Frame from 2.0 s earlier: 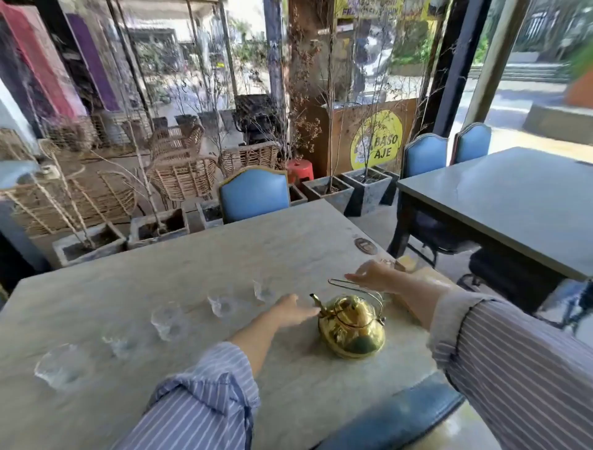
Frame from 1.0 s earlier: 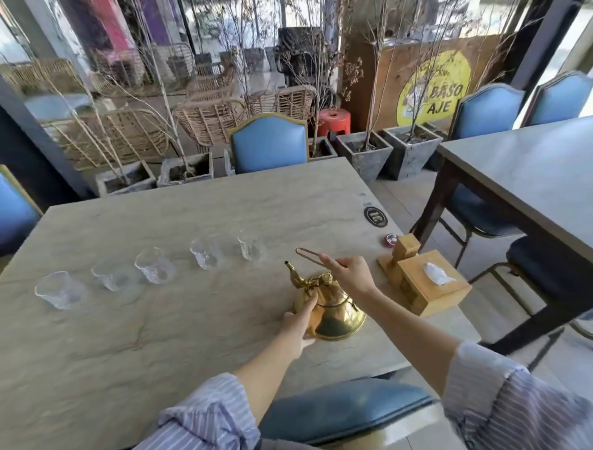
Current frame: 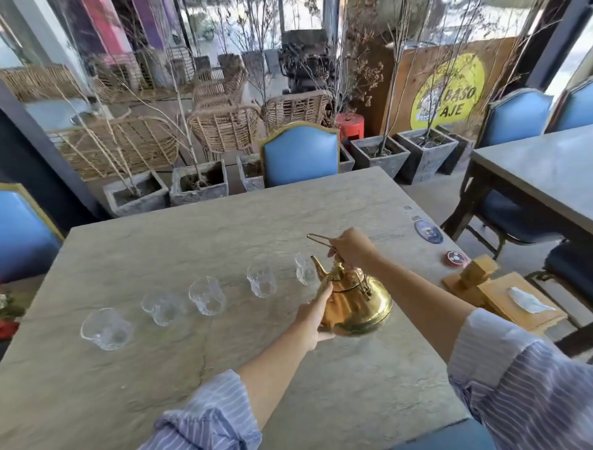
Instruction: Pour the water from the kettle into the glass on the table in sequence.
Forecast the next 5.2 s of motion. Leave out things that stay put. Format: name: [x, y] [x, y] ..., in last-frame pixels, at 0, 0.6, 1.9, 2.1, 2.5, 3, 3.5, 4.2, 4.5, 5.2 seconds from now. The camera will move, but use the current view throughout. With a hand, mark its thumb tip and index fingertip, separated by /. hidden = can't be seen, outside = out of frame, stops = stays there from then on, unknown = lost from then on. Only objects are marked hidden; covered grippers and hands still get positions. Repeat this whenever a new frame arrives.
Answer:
golden kettle: [354, 301] [358, 292] [376, 277] [375, 277] [369, 281] [353, 292] [330, 296] [305, 306] [309, 300] [317, 288]
left hand: [339, 279]/[330, 300] [340, 271]/[337, 291] [353, 254]/[361, 275] [352, 255]/[360, 276] [350, 258]/[353, 279] [340, 270]/[333, 287] [318, 276]/[312, 292] [285, 286]/[292, 311] [285, 280]/[296, 306] [289, 269]/[308, 292]
right hand: [336, 244]/[332, 258] [331, 229]/[332, 247] [339, 205]/[343, 227] [339, 205]/[343, 226] [339, 211]/[338, 229] [336, 225]/[337, 242] [315, 228]/[313, 246] [276, 246]/[276, 256] [272, 235]/[276, 248] [276, 218]/[281, 232]

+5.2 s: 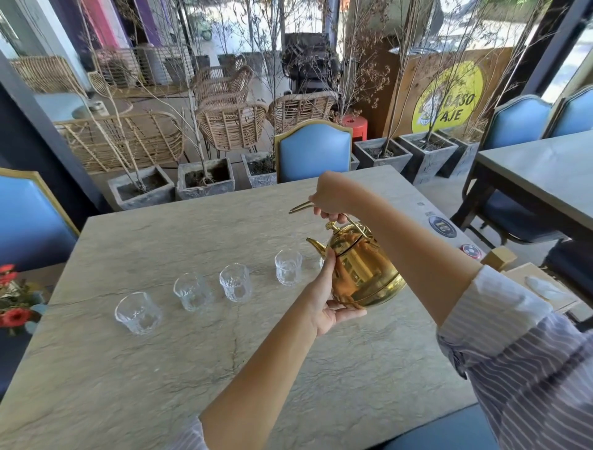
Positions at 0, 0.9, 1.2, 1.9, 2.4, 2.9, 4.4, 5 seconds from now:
golden kettle: [362, 268] [364, 261] [359, 266] [336, 289] [308, 297] [286, 296] [297, 270] [296, 274]
left hand: [336, 250]/[351, 273] [337, 246]/[354, 268] [333, 252]/[349, 275] [323, 269]/[317, 291] [287, 280]/[287, 300] [262, 283]/[270, 303] [269, 258]/[292, 272] [270, 263]/[292, 283]
right hand: [320, 202]/[322, 216] [317, 196]/[322, 209] [317, 205]/[324, 216] [313, 225]/[319, 241] [279, 232]/[279, 245] [245, 242]/[248, 253] [246, 207]/[247, 216] [246, 208]/[250, 221]

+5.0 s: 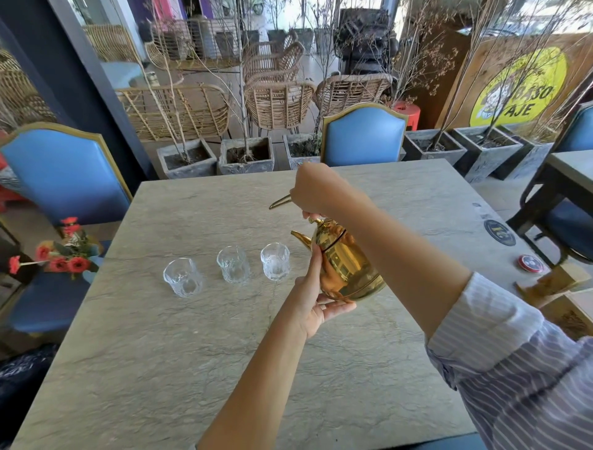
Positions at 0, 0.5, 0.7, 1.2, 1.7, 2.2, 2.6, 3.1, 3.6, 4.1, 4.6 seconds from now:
golden kettle: [347, 262] [336, 277] [331, 278] [301, 271] [280, 266] [281, 259] [286, 252] [296, 246] [292, 249] [283, 265] [266, 269]
left hand: [322, 247]/[341, 270] [314, 261]/[324, 284] [311, 262]/[317, 281] [278, 258]/[286, 278] [257, 256]/[272, 276] [255, 249]/[277, 267] [260, 244]/[283, 262] [269, 241]/[294, 258] [267, 244]/[291, 262] [263, 255]/[279, 276] [241, 255]/[254, 278]
right hand: [304, 188]/[307, 202] [303, 211]/[307, 222] [300, 211]/[307, 224] [264, 209]/[265, 222] [233, 210]/[235, 216] [230, 201]/[233, 215] [231, 193]/[234, 207] [237, 185]/[236, 189] [240, 191]/[240, 200] [241, 205]/[243, 211] [232, 211]/[232, 224]

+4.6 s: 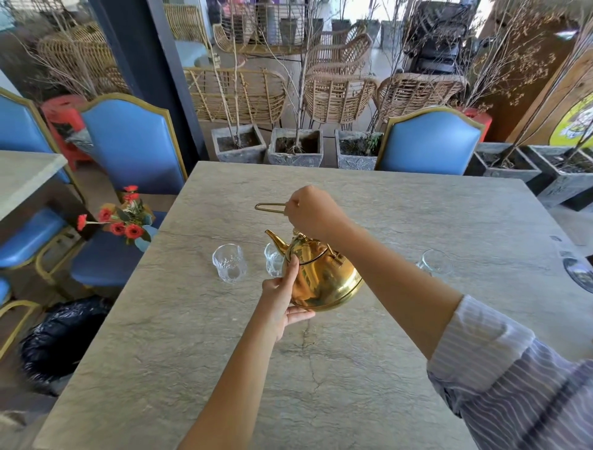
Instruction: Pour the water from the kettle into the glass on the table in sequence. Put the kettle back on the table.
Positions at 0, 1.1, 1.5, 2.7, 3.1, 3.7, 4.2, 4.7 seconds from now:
golden kettle: [321, 274] [286, 262] [289, 254] [289, 252] [291, 258] [309, 273] [393, 319] [488, 361]
left hand: [298, 255]/[303, 279] [259, 254]/[281, 271] [261, 250]/[287, 265] [260, 249]/[286, 263] [266, 254]/[288, 271] [295, 260]/[275, 277] [383, 307]/[358, 321] [483, 352]/[442, 352]
right hand: [295, 207]/[292, 221] [224, 203]/[229, 205] [222, 196]/[226, 200] [220, 199]/[221, 196] [235, 203]/[236, 204] [291, 205]/[286, 220] [397, 246]/[397, 271] [516, 301]/[522, 331]

